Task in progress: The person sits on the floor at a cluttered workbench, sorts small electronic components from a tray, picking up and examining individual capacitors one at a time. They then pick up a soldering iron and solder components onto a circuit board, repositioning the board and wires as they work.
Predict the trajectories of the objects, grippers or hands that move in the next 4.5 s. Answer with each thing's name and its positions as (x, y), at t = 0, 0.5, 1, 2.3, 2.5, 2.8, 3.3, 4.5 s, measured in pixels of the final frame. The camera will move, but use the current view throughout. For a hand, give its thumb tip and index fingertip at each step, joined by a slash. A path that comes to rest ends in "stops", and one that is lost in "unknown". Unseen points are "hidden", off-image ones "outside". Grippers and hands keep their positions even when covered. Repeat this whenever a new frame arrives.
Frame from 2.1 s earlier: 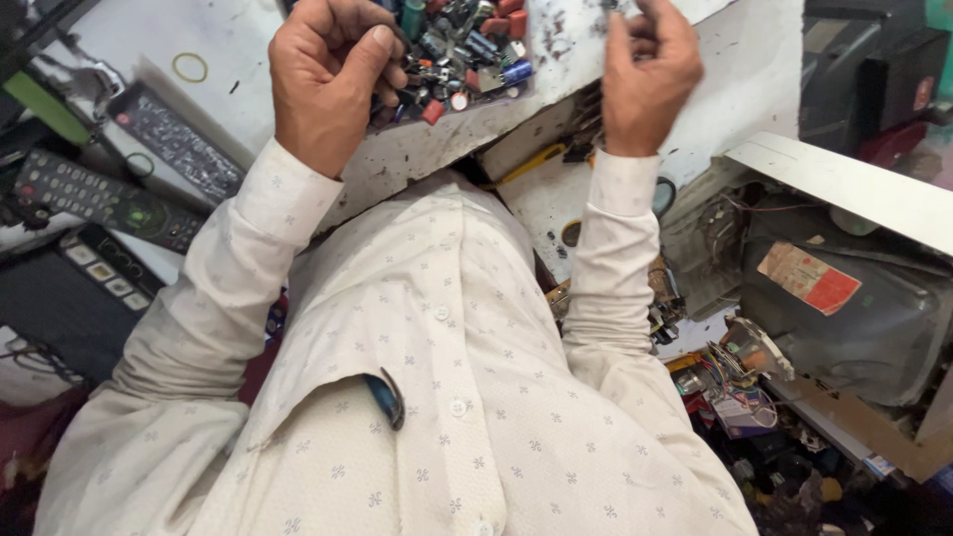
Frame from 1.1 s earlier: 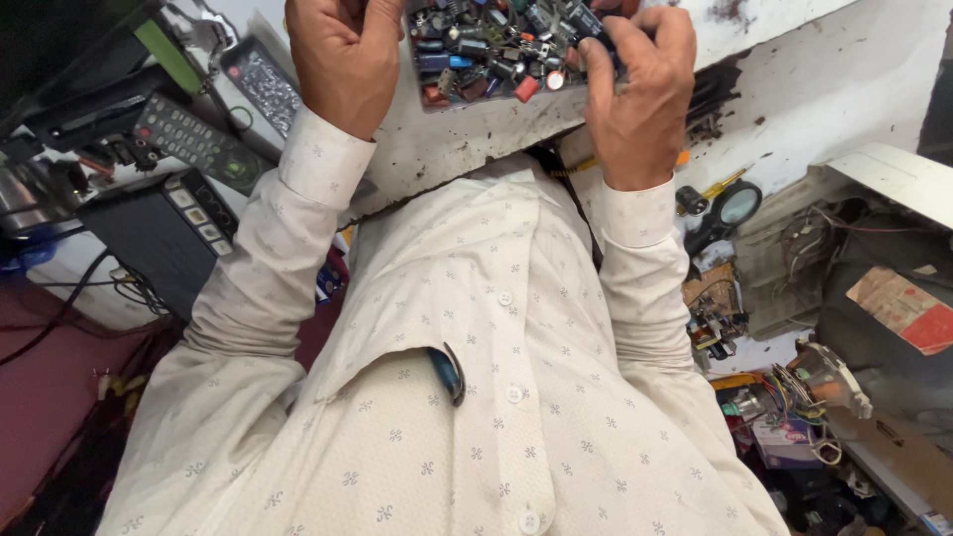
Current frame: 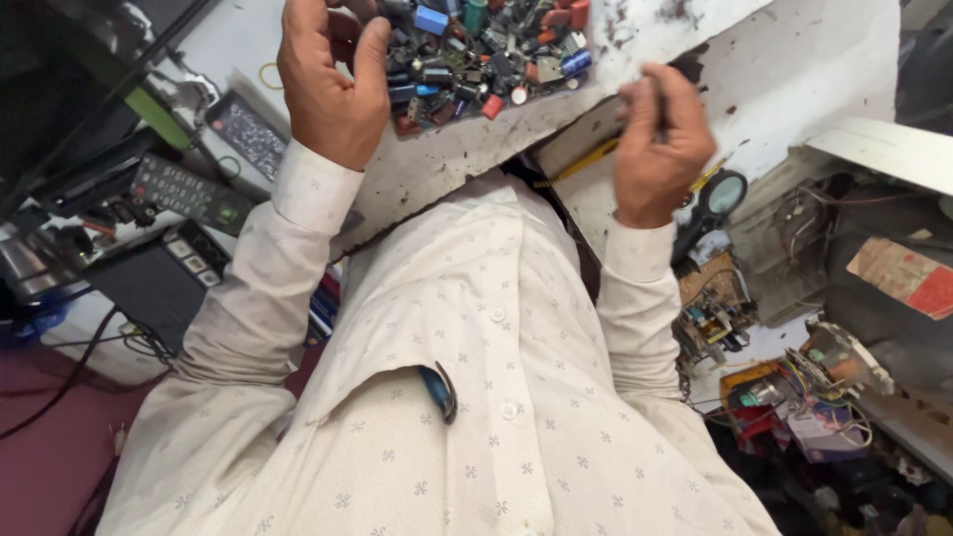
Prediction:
left hand: (385, 22)/(362, 2) (417, 45)/(414, 18) (429, 46)/(429, 28) (422, 62)/(423, 52) (423, 60)/(421, 37) (392, 57)/(385, 46) (405, 60)/(399, 39) (532, 82)/(539, 71)
right hand: (641, 84)/(639, 73) (510, 123)/(499, 67) (578, 75)/(585, 55) (669, 127)/(696, 116) (568, 119)/(575, 94) (578, 76)/(590, 61) unknown

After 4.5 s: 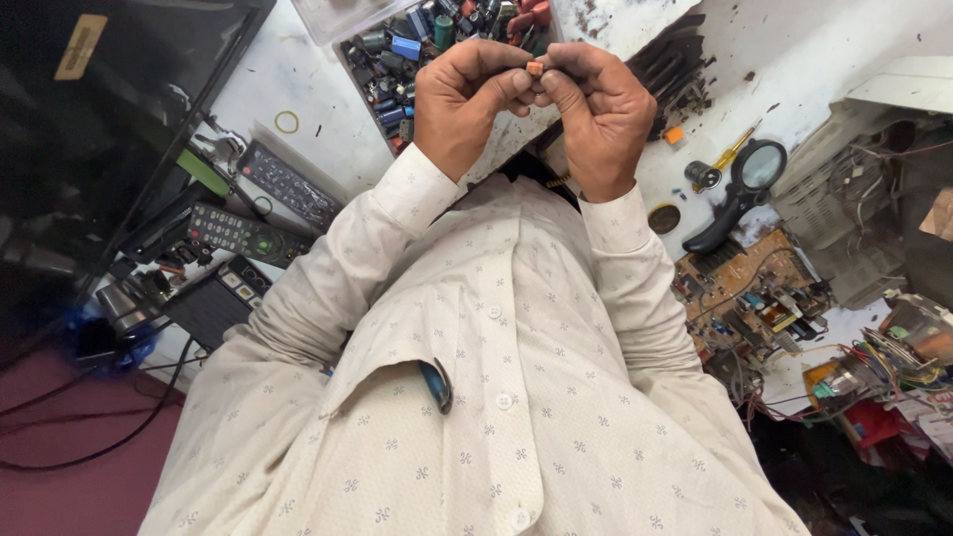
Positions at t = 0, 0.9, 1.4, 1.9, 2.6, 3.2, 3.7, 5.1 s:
left hand: (522, 74)/(527, 63) (563, 93)/(559, 44) (624, 117)/(655, 13) (534, 121)/(517, 183) (601, 198)/(602, 185) (539, 246)/(540, 231) (524, 234)/(528, 214) (549, 263)/(564, 247)
right hand: (552, 73)/(557, 49) (588, 65)/(587, 44) (658, 201)/(666, 75) (684, 201)/(683, 196) (630, 265)/(634, 256) outside outside (677, 292)/(688, 285)

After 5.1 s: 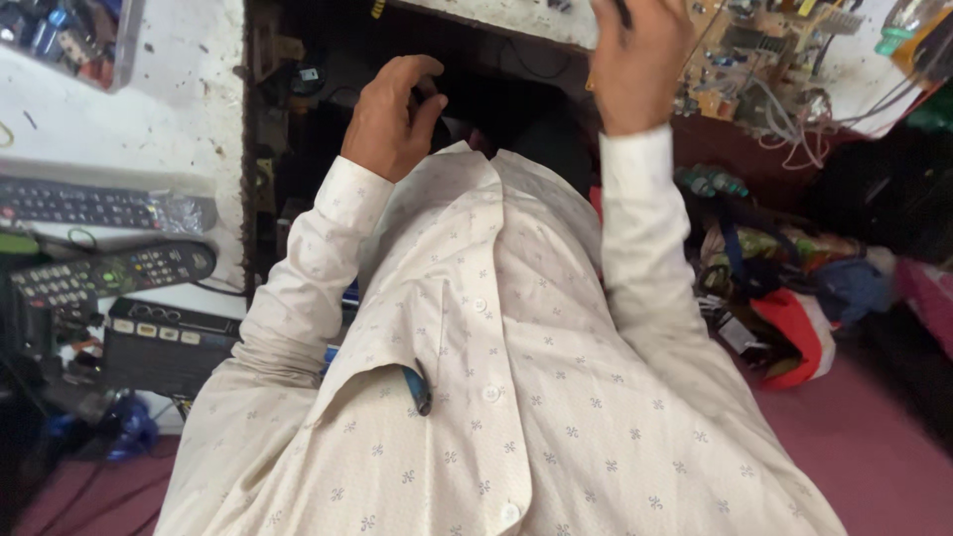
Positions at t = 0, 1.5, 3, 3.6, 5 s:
small dark capacitor: hidden hidden (760, 175) (736, 168) (672, 155)
left hand: (442, 101)/(440, 66) (571, 109)/(563, 110) (751, 177)/(763, 167) (729, 172)/(741, 160) (660, 152)/(667, 150)
right hand: (619, 28)/(627, 8) (840, 40)/(893, 6) (757, 182)/(775, 173) (739, 175)/(748, 167) (681, 162)/(679, 154)

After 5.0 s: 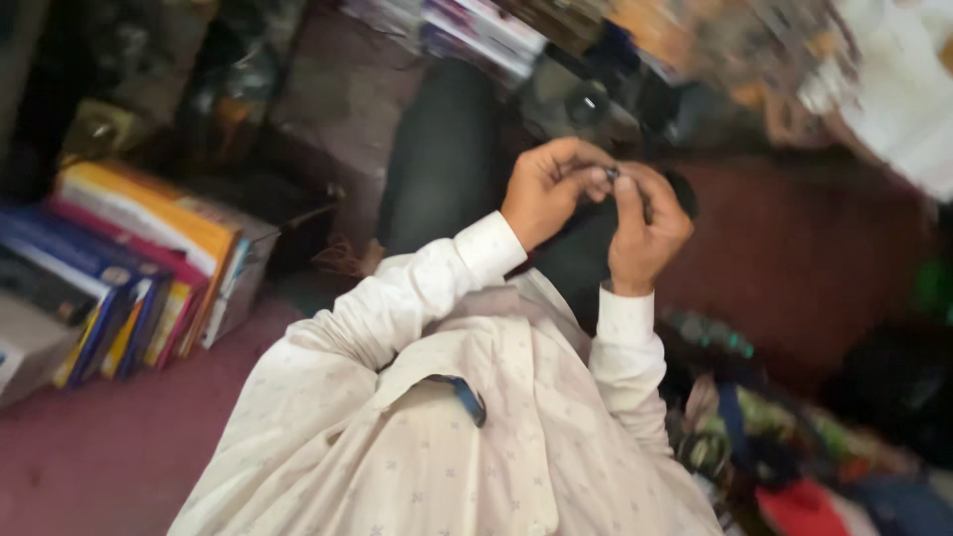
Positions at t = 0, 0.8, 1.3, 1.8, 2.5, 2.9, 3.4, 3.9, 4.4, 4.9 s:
small dark capacitor: (612, 173) (357, 34) outside outside outside hidden hidden hidden outside outside
left hand: (598, 170)/(607, 166) (357, 50)/(355, 38) (211, 7)/outside outside outside outside outside outside stops
right hand: (624, 179)/(622, 169) (356, 22)/(350, 13) unknown

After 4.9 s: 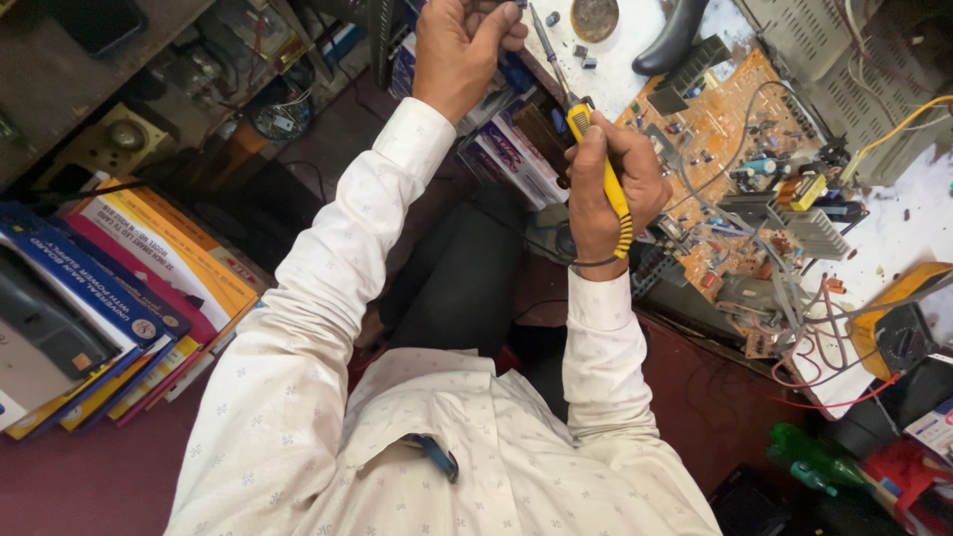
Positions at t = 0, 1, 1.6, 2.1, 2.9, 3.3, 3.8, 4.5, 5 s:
yellow soldering iron: (590, 134) (604, 163) (751, 442) (719, 409) outside outside outside (694, 449) (612, 351)
small dark capacitor: (520, 4) hidden hidden (469, 156) hidden hidden hidden (578, 252) (548, 210)
left hand: (510, 6)/(515, 8) (507, 9)/(510, 5) (401, 140)/(412, 136) (450, 174)/(454, 168) (473, 231)/(470, 229) (465, 235)/(461, 233) (487, 249)/(481, 250) (568, 255)/(573, 239) (534, 211)/(537, 207)
right hand: (594, 130)/(594, 119) (613, 167)/(619, 153) (762, 458)/(754, 442) (732, 422)/(721, 411) outside outside outside (700, 457)/(704, 445) (612, 347)/(619, 340)

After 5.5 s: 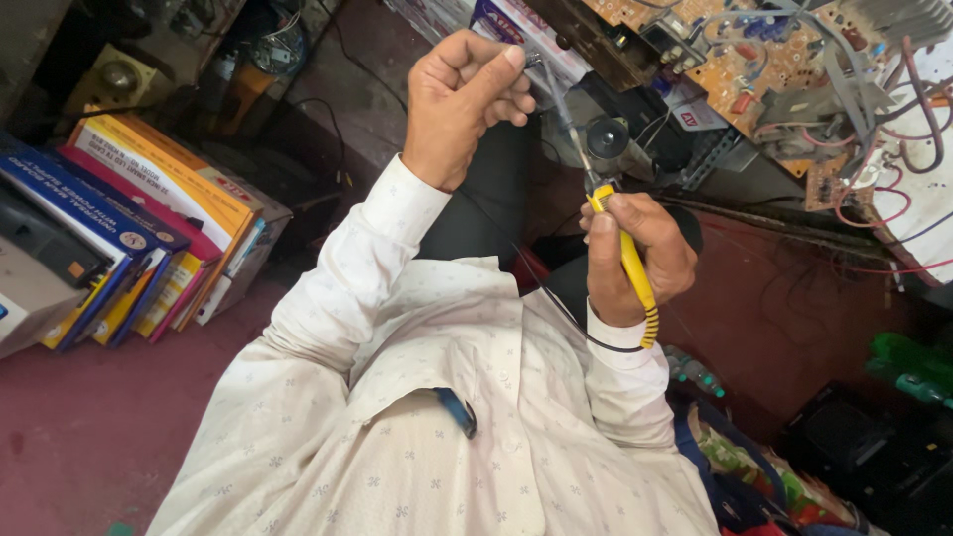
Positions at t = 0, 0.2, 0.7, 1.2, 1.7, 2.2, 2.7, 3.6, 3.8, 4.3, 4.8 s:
yellow soldering iron: (610, 217) (605, 213) (598, 214) (595, 219) (589, 224) (583, 225) (665, 253) (818, 320) (695, 253) (615, 210) (606, 208)
small dark capacitor: (530, 60) (529, 58) (530, 60) (527, 63) (518, 62) (516, 66) (522, 75) (560, 93) (559, 84) (540, 70) (538, 72)
left hand: (510, 56)/(511, 66) (510, 58)/(510, 65) (514, 58)/(510, 68) (514, 59)/(518, 62) (500, 48)/(503, 69) (501, 47)/(498, 80) (508, 51)/(508, 81) (541, 101)/(543, 83) (551, 88)/(552, 69) (534, 77)/(535, 64) (533, 79)/(532, 66)
right hand: (603, 210)/(615, 198) (595, 209)/(607, 200) (585, 213)/(599, 200) (585, 216)/(596, 206) (580, 222)/(592, 212) (574, 224)/(583, 213) (671, 250)/(680, 252) (836, 327)/(820, 312) (709, 251)/(711, 237) (608, 207)/(616, 192) (601, 205)/(607, 190)

